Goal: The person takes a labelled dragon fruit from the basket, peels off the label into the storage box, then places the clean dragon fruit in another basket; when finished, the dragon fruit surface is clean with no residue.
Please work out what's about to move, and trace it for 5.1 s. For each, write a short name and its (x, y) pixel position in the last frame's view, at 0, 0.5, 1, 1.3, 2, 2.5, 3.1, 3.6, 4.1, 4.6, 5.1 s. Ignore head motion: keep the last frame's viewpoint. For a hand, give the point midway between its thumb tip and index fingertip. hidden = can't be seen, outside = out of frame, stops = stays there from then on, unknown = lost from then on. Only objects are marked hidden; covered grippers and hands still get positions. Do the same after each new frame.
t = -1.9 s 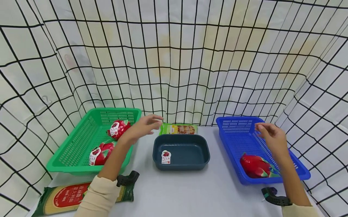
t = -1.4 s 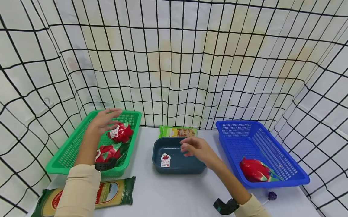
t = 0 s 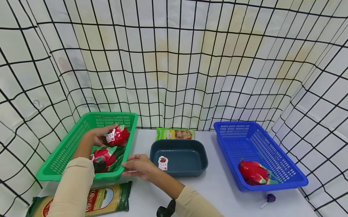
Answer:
red dragon fruit: (118, 136) (117, 137) (117, 135) (115, 135) (110, 124) (115, 117) (129, 127) (145, 160) (160, 187) (167, 191) (167, 191)
white fruit label sticker: (110, 136) (110, 137) (110, 136) (109, 136) (108, 125) (117, 119) (129, 128) (150, 164) (167, 192) (174, 195) (176, 195)
left hand: (111, 131) (111, 130) (111, 130) (106, 129) (99, 116) (100, 109) (116, 116) (132, 148) (146, 175) (154, 180) (154, 178)
right hand: (118, 161) (117, 161) (117, 160) (117, 160) (117, 159) (118, 158) (129, 161) (163, 158) (170, 164) (168, 182) (170, 184)

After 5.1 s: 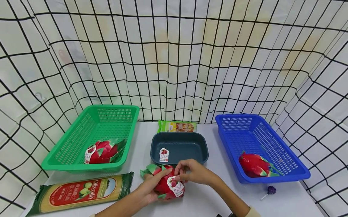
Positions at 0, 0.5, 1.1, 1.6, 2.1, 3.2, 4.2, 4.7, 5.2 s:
white fruit label sticker: (176, 186) (177, 187) (177, 187) (177, 188) (177, 189) (178, 190) (180, 195) (182, 200) (195, 203)
left hand: (154, 170) (156, 169) (157, 169) (158, 169) (162, 170) stops
right hand: (169, 176) (171, 178) (170, 177) (170, 178) (169, 180) (169, 178) (176, 188) (181, 194) (185, 190)

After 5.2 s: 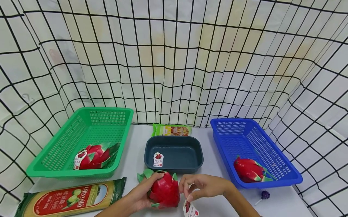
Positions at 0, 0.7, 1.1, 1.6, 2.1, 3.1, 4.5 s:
white fruit label sticker: (190, 210) (186, 158) (179, 150) (175, 153) (174, 156) (174, 159) (174, 159)
right hand: (180, 196) (179, 151) (175, 145) (172, 150) (172, 151) (171, 152) (165, 154)

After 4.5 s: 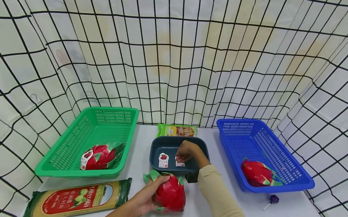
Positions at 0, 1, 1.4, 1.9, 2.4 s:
right hand: (170, 155) (170, 160) (173, 158) (177, 156) (193, 142)

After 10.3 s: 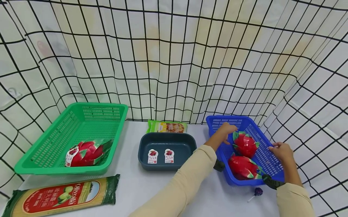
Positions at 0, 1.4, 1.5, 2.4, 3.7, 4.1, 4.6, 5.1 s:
left hand: (224, 127) (185, 146) (179, 144) (122, 118) (82, 141) (83, 142) (86, 144) (87, 145)

